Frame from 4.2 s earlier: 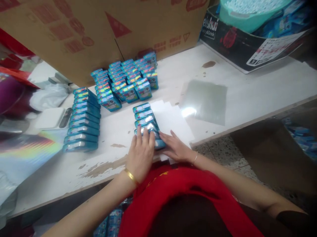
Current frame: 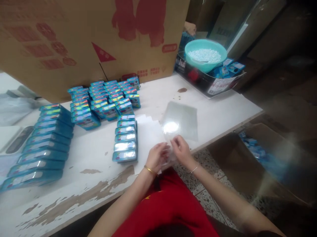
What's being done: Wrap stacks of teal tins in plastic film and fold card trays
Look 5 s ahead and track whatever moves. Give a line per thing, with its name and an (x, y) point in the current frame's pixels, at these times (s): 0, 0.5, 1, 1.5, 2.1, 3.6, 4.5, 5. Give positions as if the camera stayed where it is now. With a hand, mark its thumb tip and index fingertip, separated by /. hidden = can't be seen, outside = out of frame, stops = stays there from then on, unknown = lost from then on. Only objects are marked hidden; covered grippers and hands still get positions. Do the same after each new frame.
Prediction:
tray of teal tins: (126, 139) (126, 139) (126, 139) (126, 139) (126, 139) (106, 182) (137, 167) (134, 168)
clear plastic film sleeve: (171, 135) (172, 138) (195, 124) (161, 135) (161, 124) (146, 138) (146, 130) (147, 129)
left hand: (167, 142)/(165, 144) (162, 142)/(161, 147) (177, 125)/(176, 131) (158, 153)/(161, 153) (175, 140)/(176, 136) (99, 172)/(101, 166) (134, 157)/(134, 152) (134, 135)/(134, 137)
right hand: (172, 141)/(173, 145) (183, 133)/(183, 139) (220, 117)/(214, 109) (159, 143)/(157, 144) (171, 124)/(165, 117) (150, 152)/(144, 147) (154, 140)/(146, 136) (158, 140)/(158, 143)

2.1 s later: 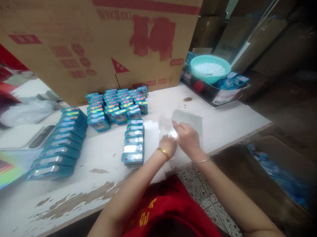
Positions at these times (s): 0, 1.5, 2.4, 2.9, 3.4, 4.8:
tray of teal tins: (134, 142) (114, 180) (143, 170) (140, 170) (140, 170) (135, 174)
clear plastic film sleeve: (168, 129) (154, 141) (155, 133) (155, 132) (150, 129) (137, 141)
left hand: (181, 145)/(182, 142) (110, 169)/(111, 164) (142, 158)/(142, 154) (142, 138)/(141, 140) (140, 139)/(134, 145) (121, 161)/(118, 168)
right hand: (178, 129)/(172, 122) (155, 156)/(150, 151) (160, 144)/(153, 140) (164, 144)/(164, 147) (159, 143)/(159, 147) (148, 162)/(150, 166)

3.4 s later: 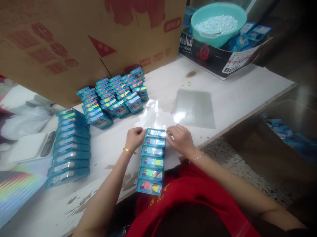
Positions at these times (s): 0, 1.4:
clear plastic film sleeve: (156, 118) (145, 132)
left hand: (146, 130)/(141, 137) (132, 156)/(131, 163)
right hand: (168, 132)/(168, 135) (159, 152)/(162, 155)

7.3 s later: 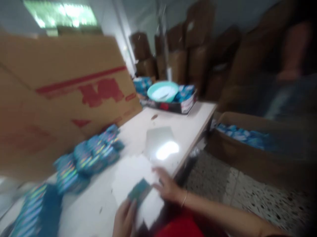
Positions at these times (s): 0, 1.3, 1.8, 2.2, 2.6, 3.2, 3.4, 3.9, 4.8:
white and teal card tray: (139, 188) (135, 193) (132, 191) (133, 190) (134, 188) (129, 187) (127, 188) (129, 186) (121, 186)
left hand: (136, 202)/(139, 204) outside/(136, 224) (125, 230)/(129, 230) (140, 215)/(138, 222) (147, 231)/(144, 216) (135, 211)/(134, 201) (136, 224)/(130, 207) (144, 220)/(128, 206) (141, 212)/(145, 209)
right hand: (154, 188)/(151, 172) (155, 195)/(155, 199) (152, 198)/(153, 202) (153, 205)/(148, 207) (155, 210)/(148, 204) (154, 206)/(139, 205) (153, 207)/(140, 204) (146, 212)/(139, 209) (142, 200)/(143, 188)

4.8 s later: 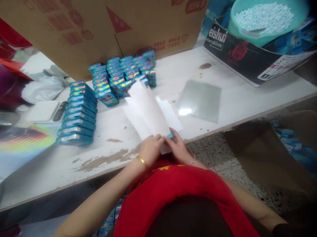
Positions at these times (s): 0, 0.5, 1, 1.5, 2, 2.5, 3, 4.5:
white and teal card tray: (148, 115) (142, 130) (152, 121) (151, 121) (151, 122) (154, 124) (155, 124) (152, 126)
left hand: (160, 143)/(163, 143) (165, 148)/(167, 146) (151, 129)/(149, 133) (150, 134)/(149, 129) (146, 131)/(143, 132) (162, 138)/(160, 132) (150, 157)/(156, 143) (149, 143)/(148, 144)
right hand: (166, 136)/(167, 128) (165, 137)/(163, 132) (173, 114)/(173, 106) (164, 130)/(162, 129) (161, 132)/(164, 131) (167, 119)/(163, 118) (163, 151)/(160, 144) (163, 157)/(157, 143)

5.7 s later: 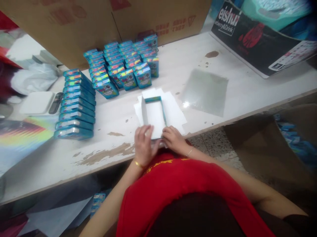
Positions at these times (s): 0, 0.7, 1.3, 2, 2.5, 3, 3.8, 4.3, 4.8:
white and teal card tray: (155, 117) (149, 117) (144, 127) (153, 120) (153, 120) (150, 114) (155, 117) stops
stack of teal tins: (141, 72) (141, 72) (141, 72) (141, 72) (141, 72) (141, 72) (135, 69) (137, 70) (154, 84)
left hand: (158, 138)/(154, 125) (162, 138)/(164, 137) (166, 142)/(165, 136) (153, 127)/(149, 128) (147, 132)/(145, 134) (154, 129)/(154, 128) (146, 81)/(133, 60) (142, 81)/(136, 54) (151, 97)/(145, 59)
right hand: (162, 137)/(162, 139) (168, 131)/(166, 123) (167, 124)/(163, 124) (164, 128)/(161, 124) (164, 126)/(165, 126) (165, 120)/(169, 107) (164, 116)/(170, 103) (163, 116)/(168, 100) (164, 117)/(166, 98)

